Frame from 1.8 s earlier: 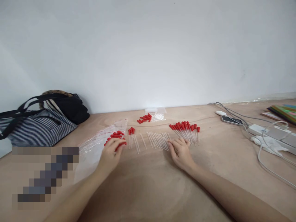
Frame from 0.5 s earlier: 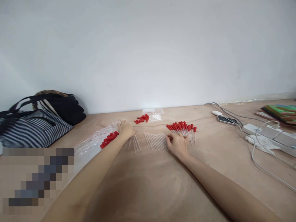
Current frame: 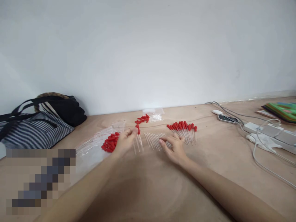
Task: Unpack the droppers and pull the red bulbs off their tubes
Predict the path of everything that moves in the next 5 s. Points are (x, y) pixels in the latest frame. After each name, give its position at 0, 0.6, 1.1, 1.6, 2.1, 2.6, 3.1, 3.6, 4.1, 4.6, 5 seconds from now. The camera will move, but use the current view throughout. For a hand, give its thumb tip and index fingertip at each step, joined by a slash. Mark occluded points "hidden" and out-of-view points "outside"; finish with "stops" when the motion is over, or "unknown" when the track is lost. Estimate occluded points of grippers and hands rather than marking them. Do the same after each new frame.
red rubber bulb: (138, 129) (147, 158) (113, 147) (107, 145) hidden hidden hidden hidden hidden hidden hidden
clear glass tube: (141, 142) (153, 159) (168, 140) (169, 141) hidden hidden hidden hidden hidden hidden hidden
red rubber bulb: (127, 133) (127, 133) (127, 133) (127, 133) (127, 133) (131, 131) (136, 128) (145, 153) (146, 164) (122, 147) (103, 155)
clear glass tube: (127, 143) (127, 143) (127, 143) (127, 143) (127, 143) (127, 143) (141, 141) (154, 160) (154, 164) (162, 147) (171, 141)
left hand: (139, 127)/(140, 132) (148, 161)/(150, 157) (116, 143)/(120, 141) (111, 144)/(108, 142) (118, 135)/(117, 136) (131, 128)/(128, 128) (136, 124)/(137, 131) (146, 154)/(143, 150) (146, 163)/(147, 168) (124, 146)/(125, 151) (105, 154)/(102, 153)
right hand: (160, 141)/(159, 143) (155, 159)/(154, 160) (168, 143)/(165, 141) (172, 138)/(169, 137) (170, 138)/(168, 140) (173, 137)/(172, 139) (163, 143)/(162, 143) (153, 161)/(152, 162) (156, 162)/(157, 165) (164, 147)/(163, 149) (172, 137)/(172, 137)

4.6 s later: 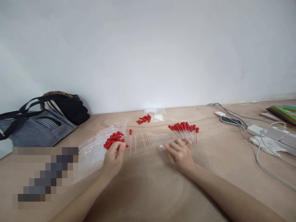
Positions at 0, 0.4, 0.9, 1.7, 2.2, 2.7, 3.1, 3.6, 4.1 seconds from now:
red rubber bulb: (124, 146) (106, 153) (105, 154) (104, 155) (104, 155) (104, 155) (104, 155) (104, 155) hidden
clear glass tube: (163, 147) (173, 141) hidden hidden hidden hidden hidden hidden hidden
red rubber bulb: (130, 132) (130, 132) (130, 132) (134, 130) (138, 128) (153, 145) (149, 157) (124, 155) (107, 155)
clear glass tube: (130, 143) (130, 143) (130, 143) (137, 141) (140, 140) (157, 155) (156, 158) (163, 147) (165, 144)
left hand: (126, 145)/(127, 150) (107, 153)/(104, 152) (124, 138)/(121, 141) (139, 136)/(134, 136) (141, 134)/(137, 136) (156, 159)/(157, 162) (148, 158)/(150, 156) (123, 155)/(126, 154) (113, 154)/(116, 153)
right hand: (166, 147)/(164, 149) (174, 137)/(173, 137) (172, 137)/(171, 139) (174, 137)/(173, 139) (173, 137)/(171, 139) (155, 153)/(152, 155) (158, 157)/(158, 158) (166, 150)/(162, 149) (167, 145)/(166, 146)

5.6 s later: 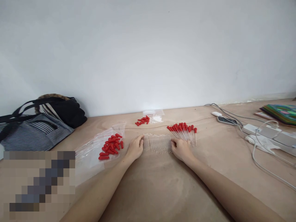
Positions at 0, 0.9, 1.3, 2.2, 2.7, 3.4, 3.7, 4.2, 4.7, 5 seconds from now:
red rubber bulb: hidden hidden hidden (179, 130) (175, 136) (175, 139) (174, 140) (166, 157) (159, 164) (163, 157)
clear glass tube: hidden hidden hidden (175, 144) (168, 151) (167, 152) (164, 155) (155, 159) (150, 165) (138, 150)
left hand: (141, 141)/(145, 137) (140, 141)/(142, 136) (140, 141)/(142, 136) (136, 141)/(139, 137) (136, 142)/(139, 137) (137, 142)/(140, 137) (137, 142)/(139, 138) (151, 161)/(153, 162) (143, 165)/(144, 169) (133, 154)/(137, 153)
right hand: (174, 143)/(172, 147) (195, 135)/(196, 139) unknown

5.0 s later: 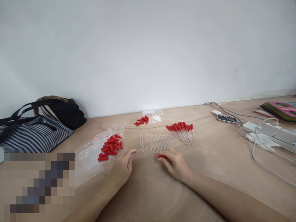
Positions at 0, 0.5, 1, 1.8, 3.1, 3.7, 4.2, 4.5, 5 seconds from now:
row of clear glass tubes: (156, 142) (156, 142) (156, 142) (156, 142) (137, 145) (135, 144) stops
red rubber bulb: (162, 157) (147, 151) (148, 155) (172, 138) (170, 135) stops
clear glass tube: (137, 150) (137, 155) (145, 152) (138, 146) (156, 141) stops
red rubber bulb: hidden hidden hidden hidden hidden (168, 128) (158, 124) (144, 133) (161, 150)
clear glass tube: hidden hidden hidden hidden hidden hidden (164, 134) (148, 144) (154, 151)
left hand: (133, 154)/(136, 153) (141, 152)/(140, 155) (147, 153)/(148, 155) (136, 148)/(139, 147) (158, 141)/(158, 139) (151, 162)/(154, 166) (154, 154)/(158, 152) (151, 146)/(155, 149) (149, 153)/(151, 155)
right hand: (161, 158)/(157, 157) (148, 154)/(148, 153) (148, 157)/(146, 156) (172, 141)/(171, 139) (175, 137)/(175, 137) (175, 136)/(179, 141) (169, 139)/(170, 145) (155, 154)/(157, 158) (161, 151)/(159, 150)

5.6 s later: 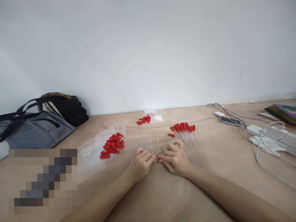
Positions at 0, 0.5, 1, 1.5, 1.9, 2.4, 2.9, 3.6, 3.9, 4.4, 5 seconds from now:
red rubber bulb: (159, 159) (159, 159) (170, 136) stops
clear glass tube: (154, 158) (155, 159) (147, 139) (154, 139) (154, 140) (152, 141) (152, 141) (152, 141) (152, 141) (152, 141) hidden
red rubber bulb: (172, 129) (172, 129) (172, 129) (172, 129) (172, 129) (164, 126) (160, 146) (159, 160) (160, 161) (164, 152) (169, 139)
clear glass tube: hidden hidden hidden hidden hidden (168, 136) (152, 148) (154, 160) (155, 161) (153, 151) (154, 133)
left hand: (155, 158)/(155, 161) (152, 157)/(153, 162) (146, 138)/(148, 138) (155, 135)/(154, 135) (156, 138)/(157, 135) (151, 153)/(155, 152) (151, 150)/(155, 150) (151, 159)/(151, 163) (151, 159)/(151, 163) (147, 152)/(149, 155) (152, 135)/(153, 137)
right hand: (160, 159)/(158, 158) (163, 158)/(159, 158) (168, 136)/(170, 133) (180, 135)/(182, 136) (177, 136)/(180, 140) (170, 138)/(172, 142) (163, 152)/(166, 146) (159, 160)/(160, 161) (161, 159)/(161, 161) (167, 150)/(166, 152) (175, 137)/(175, 137)

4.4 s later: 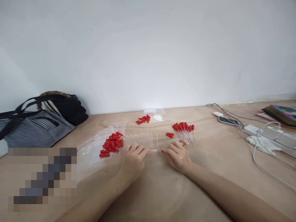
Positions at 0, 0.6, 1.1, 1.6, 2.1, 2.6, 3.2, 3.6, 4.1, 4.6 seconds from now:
red rubber bulb: (163, 151) (168, 138) stops
clear glass tube: (152, 150) (153, 133) (155, 139) (153, 141) hidden hidden hidden hidden hidden hidden
red rubber bulb: hidden (174, 127) (174, 127) (175, 127) (154, 136) (159, 158) (159, 159) (163, 152) (168, 141) (168, 141)
clear glass tube: hidden hidden hidden (178, 135) (157, 147) (153, 157) (154, 158) (149, 156) (153, 135) (156, 140)
left hand: (146, 151)/(148, 154) (152, 135)/(152, 136) (154, 137)/(154, 137) (147, 157)/(147, 160) (158, 148)/(160, 147) (149, 158)/(152, 158) (149, 158)/(150, 161) (145, 155)/(147, 159) (152, 137)/(153, 137) (154, 136)/(155, 137)
right hand: (166, 150)/(165, 152) (174, 137)/(174, 137) (182, 137)/(182, 139) (181, 136)/(182, 140) (159, 154)/(164, 162) (158, 161)/(157, 155) (160, 157)/(160, 160) (165, 151)/(165, 156) (177, 133)/(176, 134) (180, 134)/(182, 137)

